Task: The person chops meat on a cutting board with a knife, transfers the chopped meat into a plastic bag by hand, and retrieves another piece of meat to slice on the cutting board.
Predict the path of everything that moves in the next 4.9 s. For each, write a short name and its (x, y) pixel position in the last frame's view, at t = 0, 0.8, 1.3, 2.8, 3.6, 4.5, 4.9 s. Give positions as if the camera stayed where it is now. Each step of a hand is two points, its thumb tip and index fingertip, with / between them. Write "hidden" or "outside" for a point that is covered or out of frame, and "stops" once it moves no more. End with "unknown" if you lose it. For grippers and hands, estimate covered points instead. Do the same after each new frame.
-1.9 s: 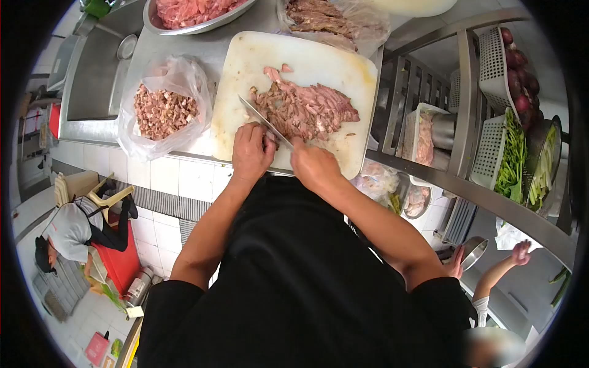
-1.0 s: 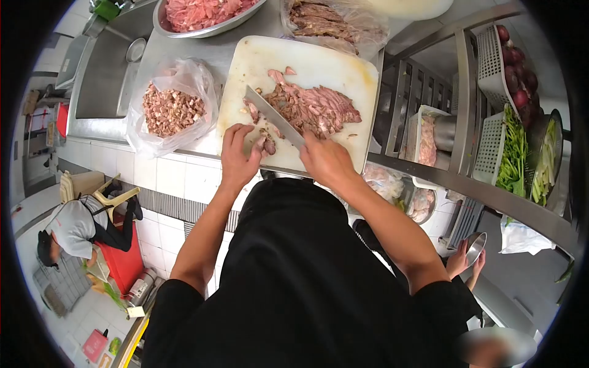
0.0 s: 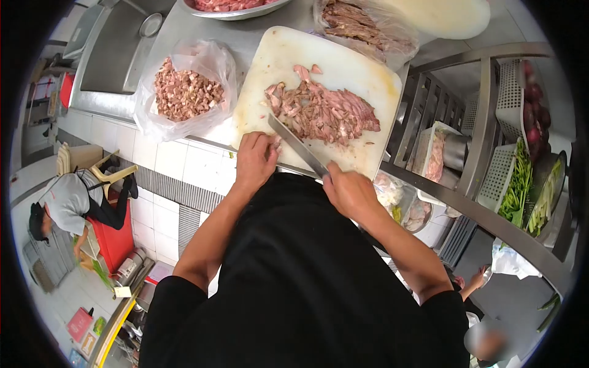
large steel kitchen knife: (301, 149) (396, 137) (325, 99) (383, 122) stops
pile of cut cooked meat: (321, 112) (324, 113) (310, 118) (325, 118) (328, 117) (325, 110) (321, 110)
left hand: (271, 146)/(271, 138) (281, 143)/(287, 113) (300, 147)/(323, 106) (328, 92)/(313, 62) (348, 146)/(348, 104) (342, 140)/(344, 98) (350, 135)/(345, 89)
right hand: (323, 172)/(329, 169) (390, 164)/(398, 161) (339, 138)/(344, 134) (384, 150)/(389, 142) (386, 151)/(391, 146) (384, 151)/(389, 145) (380, 150)/(386, 146)

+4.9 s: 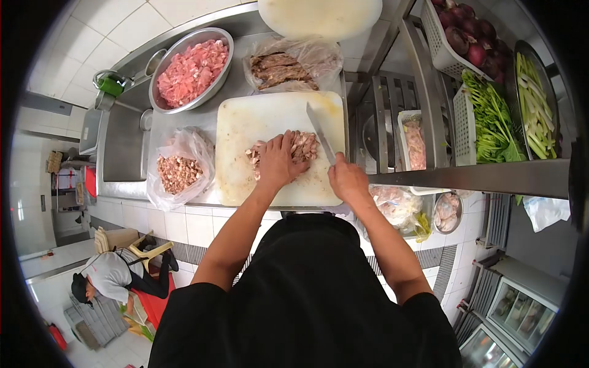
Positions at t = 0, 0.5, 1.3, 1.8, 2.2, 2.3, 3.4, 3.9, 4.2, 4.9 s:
large steel kitchen knife: (323, 138) (340, 149) (324, 166) (333, 151) (327, 156) (316, 143) (318, 154) (306, 109) (309, 118) (298, 113)
left hand: (306, 164)/(286, 128) (313, 156)/(297, 127) (313, 153)/(300, 126) (308, 154)/(303, 130) (309, 148)/(304, 137) (309, 147)/(305, 136) (299, 147)/(294, 140) stops
right hand: (333, 165)/(340, 160) (348, 178)/(356, 176) (334, 196)/(339, 193) (346, 176)/(353, 173) (344, 181)/(350, 177) (333, 169)/(339, 166) (332, 175)/(338, 168) (321, 135)/(329, 132) (327, 138)/(334, 136) (317, 137)/(324, 134)

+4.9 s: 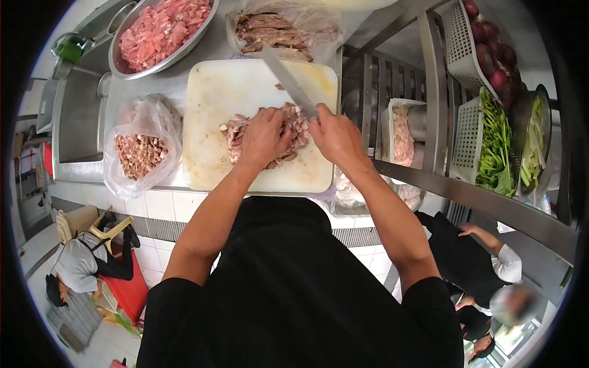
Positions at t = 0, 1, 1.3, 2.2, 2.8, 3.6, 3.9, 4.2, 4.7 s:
large steel kitchen knife: (294, 88) (296, 123) (297, 123) (302, 116) (308, 114) (341, 94) (319, 105) (308, 116) (283, 112)
left hand: (286, 125)/(282, 119) (283, 129)/(280, 123) (282, 129)/(278, 124) (282, 129)/(278, 124) (282, 129)/(278, 124) (289, 110)/(292, 106) (270, 107)/(272, 100) (270, 122)/(270, 114) (276, 126)/(275, 119)
right hand: (314, 121)/(320, 117) (312, 151)/(320, 149) (312, 151)/(318, 149) (320, 143)/(327, 136) (324, 143)/(329, 133) (348, 134)/(354, 132) (334, 134)/(340, 132) (328, 145)/(334, 145) (302, 142)/(308, 138)

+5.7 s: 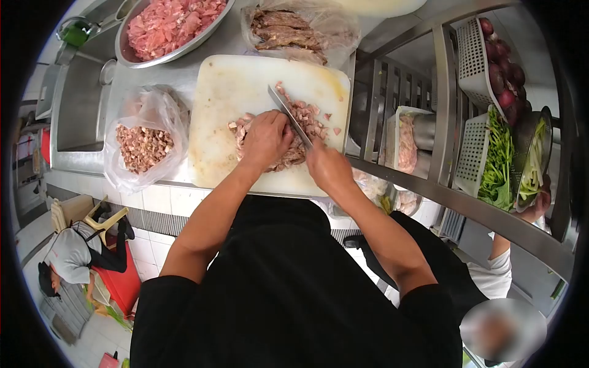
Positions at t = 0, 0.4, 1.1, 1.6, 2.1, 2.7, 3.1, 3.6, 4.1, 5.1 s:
large steel kitchen knife: (293, 120) (306, 141) (313, 148) (279, 106) (282, 115) (278, 111) (289, 133) (291, 140) (292, 143) (294, 154)
left hand: (287, 126)/(283, 122) (287, 125)/(282, 122) (291, 146)/(278, 116) (279, 136)/(281, 125) (281, 132)/(279, 124) (280, 132)/(278, 126) (279, 134)/(275, 126) (276, 135)/(274, 127) (275, 137)/(274, 129) (267, 142)/(264, 129)
right hand: (312, 152)/(318, 147) (324, 175)/(330, 166) (334, 179)/(341, 177) (301, 136)/(307, 131) (302, 145)/(307, 143) (301, 140)/(306, 137) (308, 163)/(314, 159) (310, 169)/(316, 162) (312, 173)/(317, 168) (319, 181)/(325, 177)

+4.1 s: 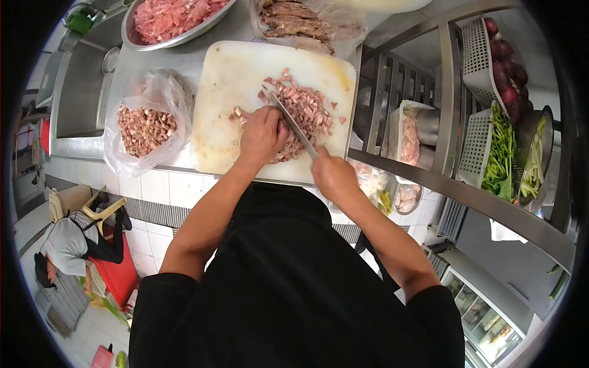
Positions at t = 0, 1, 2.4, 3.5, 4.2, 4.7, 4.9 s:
large steel kitchen knife: (297, 130) (300, 139) (303, 140) (268, 110) (284, 136) (270, 119) (275, 141)
left hand: (281, 123)/(280, 114) (273, 127)/(271, 114) (278, 145)/(269, 113) (266, 129)/(264, 121) (262, 133)/(261, 125) stops
right hand: (317, 160)/(322, 156) (325, 167)/(331, 164) (323, 171)/(331, 169) (293, 139)/(298, 136) (304, 165)/(313, 161) (294, 147)/(303, 143) (297, 169)/(304, 166)

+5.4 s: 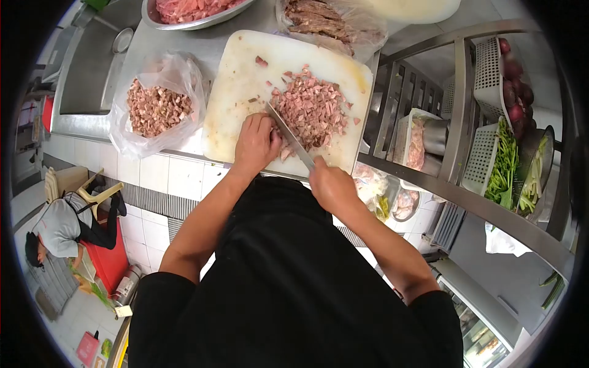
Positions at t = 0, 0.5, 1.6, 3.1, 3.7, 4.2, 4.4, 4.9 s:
large steel kitchen knife: (294, 141) (295, 143) (271, 131) (268, 133) (284, 154) (281, 155) (254, 121) (249, 125)
left hand: (274, 132)/(273, 122) (270, 133)/(269, 124) (262, 139)/(263, 129) (261, 145)/(259, 136) (262, 150)/(262, 138) (258, 149)/(258, 138) (256, 152)/(257, 139) (254, 153)/(255, 145)
right hand: (315, 172)/(321, 172) (318, 170)/(322, 168) (297, 155)/(301, 152) (292, 160)/(300, 153) (307, 183)/(315, 180) (307, 181)/(313, 179) (282, 148)/(287, 145) (283, 146)/(285, 145)

